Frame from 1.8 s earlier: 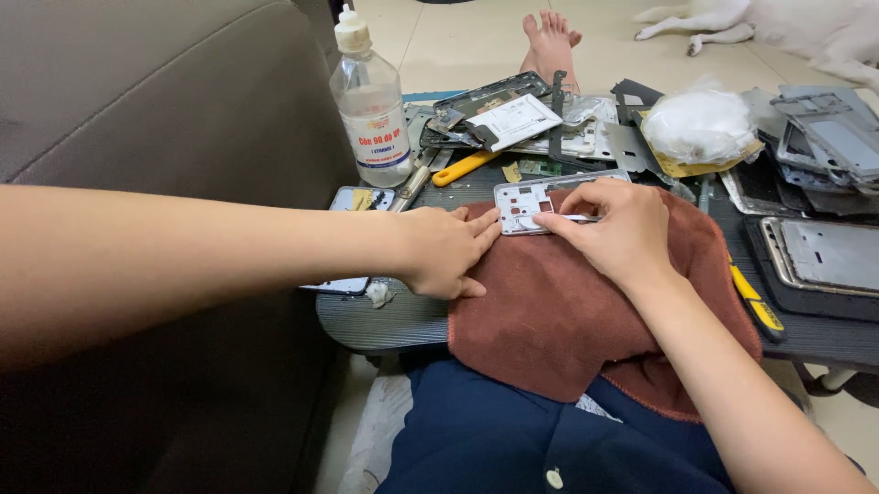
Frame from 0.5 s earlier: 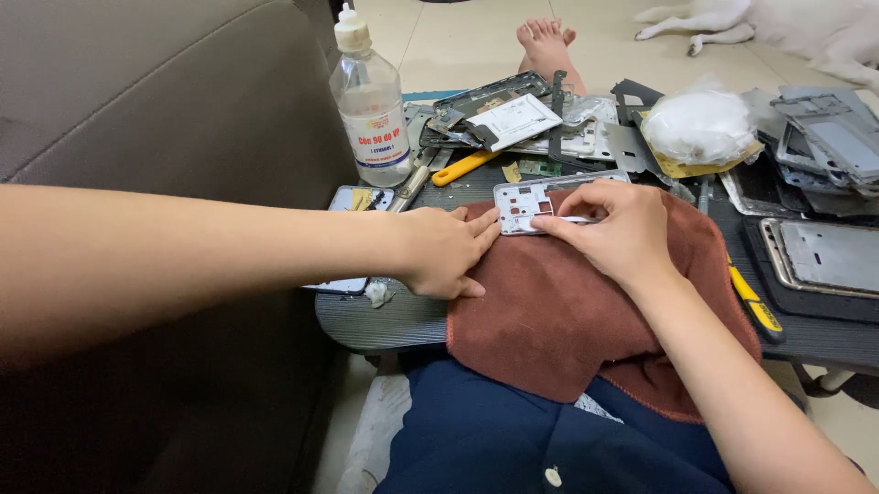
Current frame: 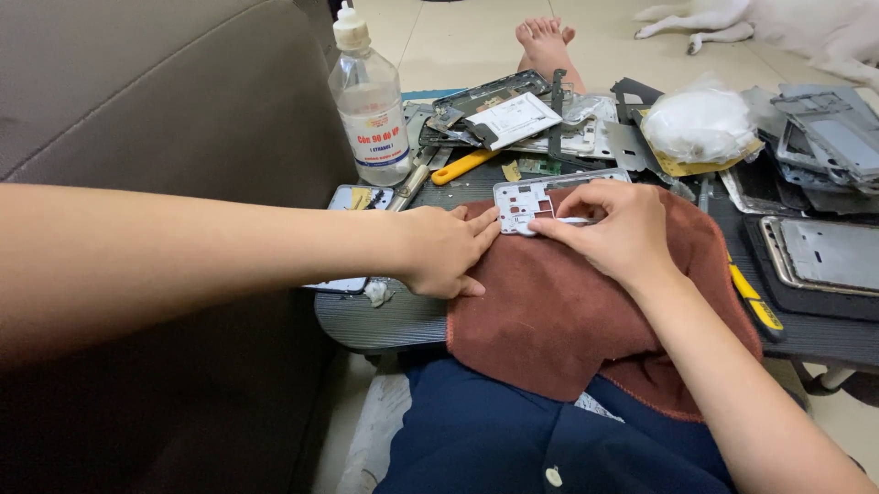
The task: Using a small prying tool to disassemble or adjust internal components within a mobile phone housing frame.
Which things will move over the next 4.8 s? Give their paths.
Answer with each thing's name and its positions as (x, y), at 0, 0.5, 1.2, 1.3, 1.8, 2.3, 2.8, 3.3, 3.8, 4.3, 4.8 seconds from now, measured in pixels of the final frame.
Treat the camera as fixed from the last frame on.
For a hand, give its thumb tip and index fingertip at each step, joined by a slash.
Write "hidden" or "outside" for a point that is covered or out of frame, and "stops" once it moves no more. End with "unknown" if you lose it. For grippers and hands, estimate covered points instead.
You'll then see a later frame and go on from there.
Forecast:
left hand: (479, 288)/(494, 221) (481, 288)/(493, 222) (481, 287)/(491, 222) (480, 289)/(492, 222) (478, 287)/(492, 222) (480, 287)/(492, 223) (479, 287)/(491, 223) (453, 296)/(477, 228) (456, 296)/(500, 232) (426, 286)/(472, 219) (414, 280)/(450, 209)

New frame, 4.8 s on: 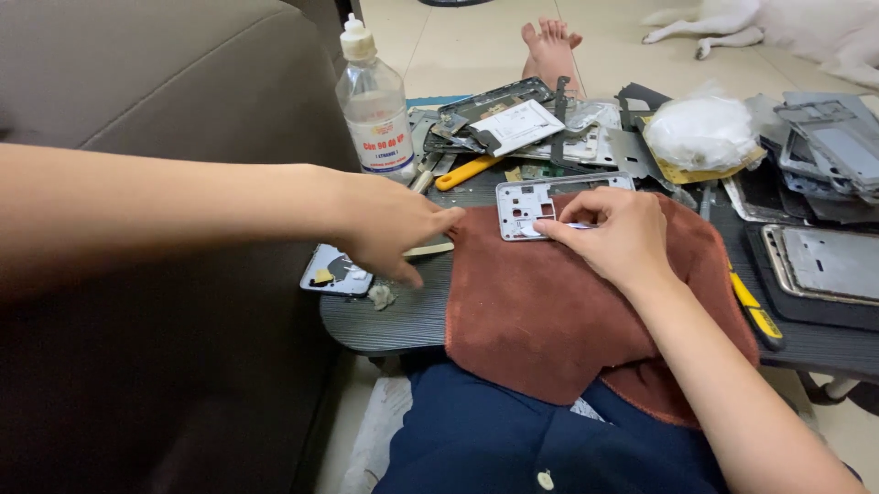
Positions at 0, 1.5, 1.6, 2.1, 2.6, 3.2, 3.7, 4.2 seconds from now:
left hand: (417, 284)/(454, 213) (451, 286)/(524, 242) (453, 288)/(524, 242) (451, 284)/(524, 241) (450, 289)/(522, 245) (438, 291)/(515, 243) (409, 276)/(485, 228) (459, 315)/(508, 241)
right hand: (546, 230)/(563, 224) (559, 217)/(583, 216) (557, 218)/(582, 216) (558, 219)/(583, 216) (562, 217)/(584, 215) (555, 221)/(579, 219) stops

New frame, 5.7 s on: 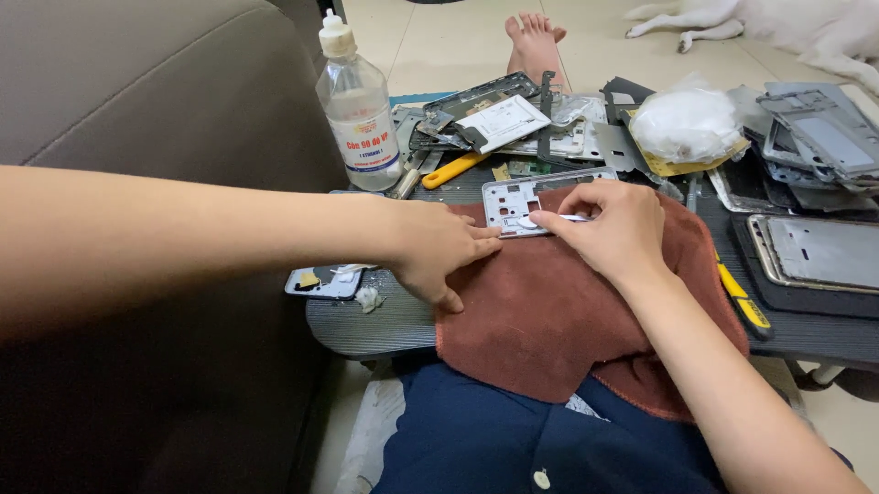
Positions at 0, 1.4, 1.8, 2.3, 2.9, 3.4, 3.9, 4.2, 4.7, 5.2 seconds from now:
left hand: (455, 308)/(495, 240) (450, 310)/(493, 245) (418, 295)/(463, 235) (476, 313)/(486, 238) (472, 293)/(464, 221) (455, 308)/(442, 241) (480, 296)/(471, 234) (477, 296)/(480, 234) (467, 302)/(471, 237) (478, 312)/(480, 247)

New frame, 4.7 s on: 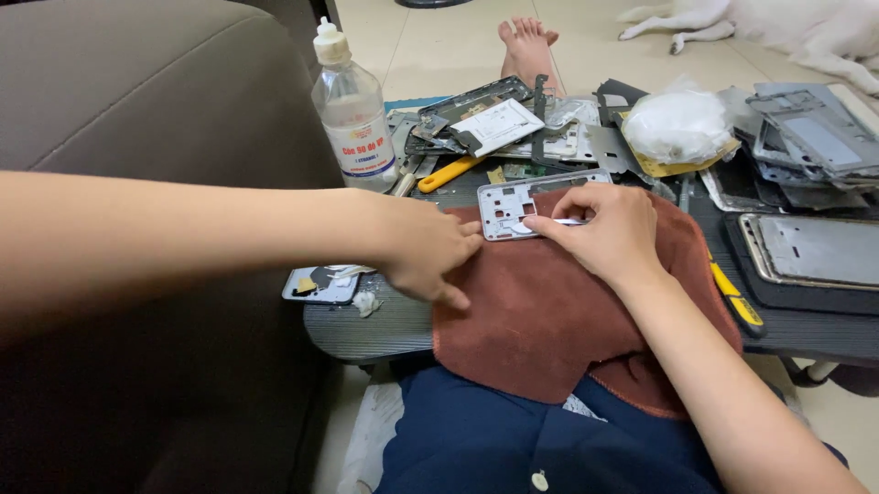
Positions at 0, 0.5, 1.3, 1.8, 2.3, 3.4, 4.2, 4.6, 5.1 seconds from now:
left hand: (465, 304)/(469, 239) (476, 313)/(478, 249) (468, 303)/(475, 238) (435, 304)/(440, 240) (462, 291)/(464, 234) (484, 306)/(460, 266) (498, 279)/(474, 248) (461, 306)/(475, 247) (475, 291)/(482, 235)

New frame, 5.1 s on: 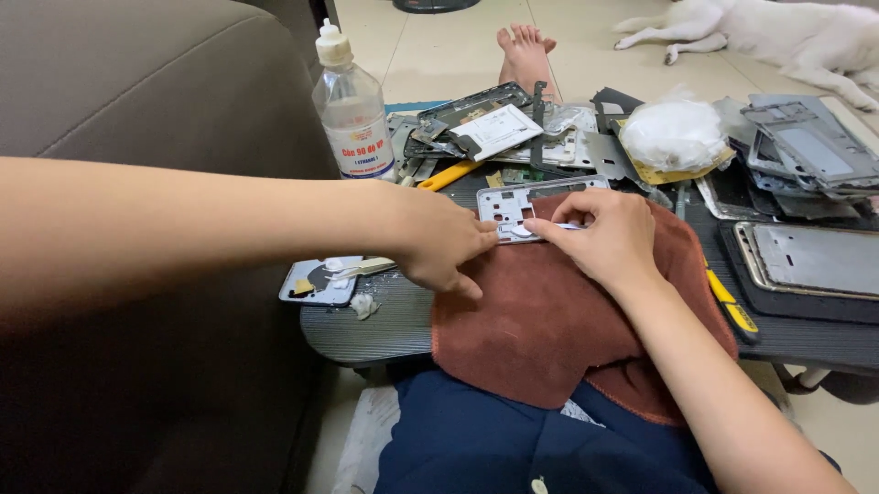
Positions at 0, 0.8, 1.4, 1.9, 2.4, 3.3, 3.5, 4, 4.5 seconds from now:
left hand: (478, 294)/(484, 238) (473, 323)/(498, 251) (471, 322)/(498, 251) (470, 322)/(496, 251) (432, 344)/(453, 267) (431, 324)/(445, 254) (460, 313)/(470, 248) (465, 327)/(479, 255) (459, 325)/(478, 254)

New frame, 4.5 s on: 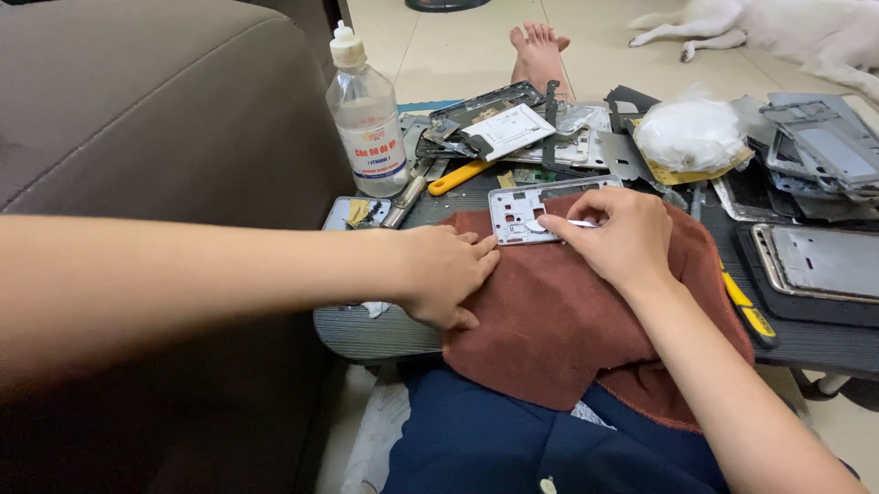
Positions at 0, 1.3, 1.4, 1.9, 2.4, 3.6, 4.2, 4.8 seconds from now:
left hand: (470, 322)/(488, 252) (469, 317)/(490, 249) (468, 316)/(491, 249) (474, 315)/(482, 271) (459, 317)/(465, 257) (464, 325)/(482, 255) stops

